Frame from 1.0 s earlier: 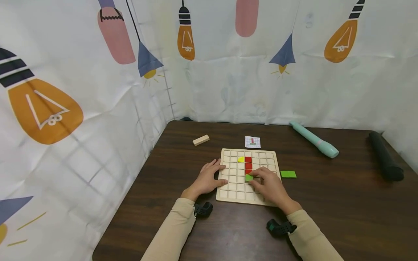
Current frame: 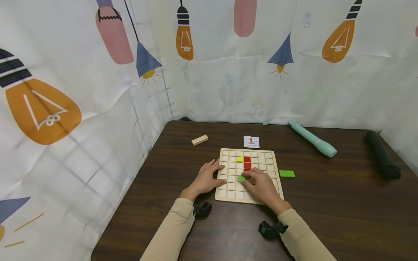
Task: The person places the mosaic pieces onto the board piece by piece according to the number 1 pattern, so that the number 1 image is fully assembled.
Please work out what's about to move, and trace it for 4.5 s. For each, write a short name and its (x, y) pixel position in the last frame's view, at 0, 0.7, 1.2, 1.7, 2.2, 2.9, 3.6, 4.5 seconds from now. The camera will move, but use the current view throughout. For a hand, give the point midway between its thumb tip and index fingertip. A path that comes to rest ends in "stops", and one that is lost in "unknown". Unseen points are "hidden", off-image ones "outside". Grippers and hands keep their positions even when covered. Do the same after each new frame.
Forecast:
right hand: (235, 181) (234, 181) (234, 181) (247, 173) (275, 166) (292, 172) (290, 175) (292, 171)

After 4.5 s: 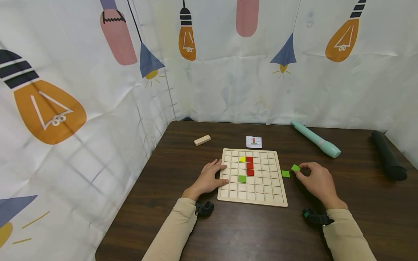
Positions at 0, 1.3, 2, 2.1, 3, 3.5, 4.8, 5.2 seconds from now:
green square mosaic tile: (296, 168) (258, 178) (251, 179) stops
right hand: (295, 171) (254, 182) (248, 183) (248, 183) (246, 182) (247, 180) (288, 167) (284, 174)

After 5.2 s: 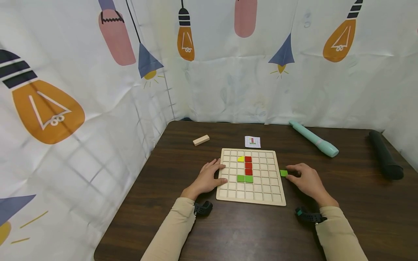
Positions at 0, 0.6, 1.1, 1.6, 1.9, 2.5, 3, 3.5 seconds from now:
green square mosaic tile: (284, 173) (287, 173) (284, 170) (269, 176) (265, 176) (259, 179) stops
right hand: (282, 173) (283, 176) (280, 173) (264, 178) (260, 179) (254, 181) stops

